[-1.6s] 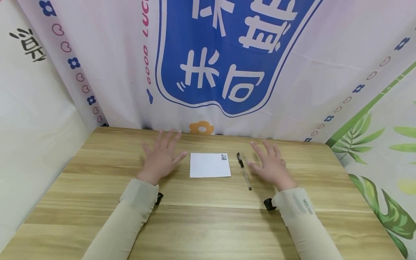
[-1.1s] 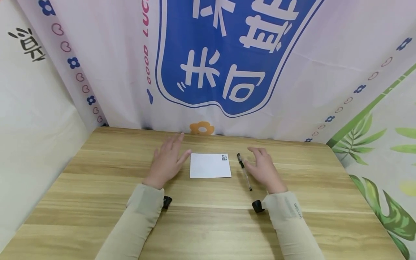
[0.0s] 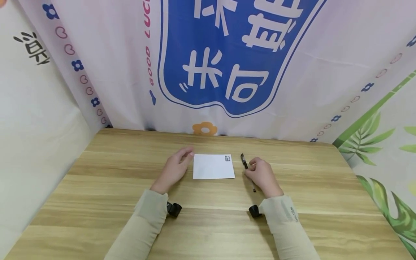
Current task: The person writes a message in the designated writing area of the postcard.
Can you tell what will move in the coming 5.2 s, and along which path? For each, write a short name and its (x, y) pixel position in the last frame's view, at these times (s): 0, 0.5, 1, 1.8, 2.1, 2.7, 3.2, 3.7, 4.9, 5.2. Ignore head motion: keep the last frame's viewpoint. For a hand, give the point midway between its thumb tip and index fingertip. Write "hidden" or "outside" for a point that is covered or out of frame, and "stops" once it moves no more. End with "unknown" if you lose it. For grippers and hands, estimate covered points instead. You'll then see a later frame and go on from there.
clear pen with black grip: (248, 173) (249, 174) (248, 173) (233, 174) (229, 177) (225, 179) (223, 179) (220, 173) (231, 162) (232, 163)
pen cap with black clip: (242, 157) (243, 158) (239, 158) (220, 159) (214, 161) (209, 165) (207, 164) (203, 161) (208, 160) (210, 162)
left hand: (188, 150) (192, 156) (196, 161) (201, 164) (201, 164) (202, 163) (200, 163) (195, 158) (201, 160) (204, 161)
right hand: (242, 167) (242, 169) (240, 169) (225, 171) (221, 174) (216, 177) (215, 176) (217, 173) (219, 161) (218, 161)

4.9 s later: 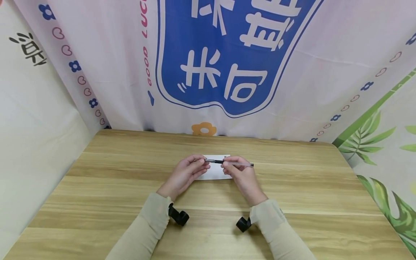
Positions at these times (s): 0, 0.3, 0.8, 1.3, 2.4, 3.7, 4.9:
clear pen with black grip: (229, 162) (231, 163) (231, 165) (231, 165) (250, 159) stops
pen cap with black clip: (207, 160) (209, 163) (209, 165) (209, 166) (197, 158) (168, 150) (161, 152)
left hand: (200, 160) (203, 162) (204, 165) (203, 167) (188, 160) (163, 153) (154, 155)
right hand: (218, 161) (217, 162) (216, 163) (216, 164) (233, 156) (233, 159) (232, 159)

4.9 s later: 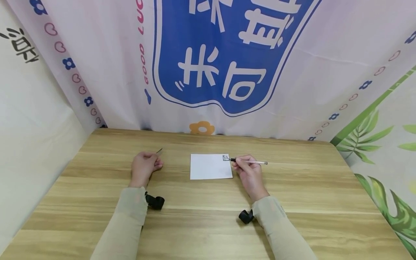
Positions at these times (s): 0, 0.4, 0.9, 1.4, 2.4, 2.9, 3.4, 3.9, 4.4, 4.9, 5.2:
clear pen with black grip: (246, 161) (246, 161) (245, 162) (245, 162) (244, 161) (244, 162) (237, 161) (227, 153) (216, 150) (211, 148) (211, 148)
left hand: (152, 154) (152, 155) (152, 154) (167, 153) (186, 159) (187, 164) (186, 165) unknown
right hand: (231, 159) (230, 159) (230, 159) (230, 160) (230, 160) (229, 160) (221, 158) (209, 152) (200, 150) (196, 149) (196, 148)

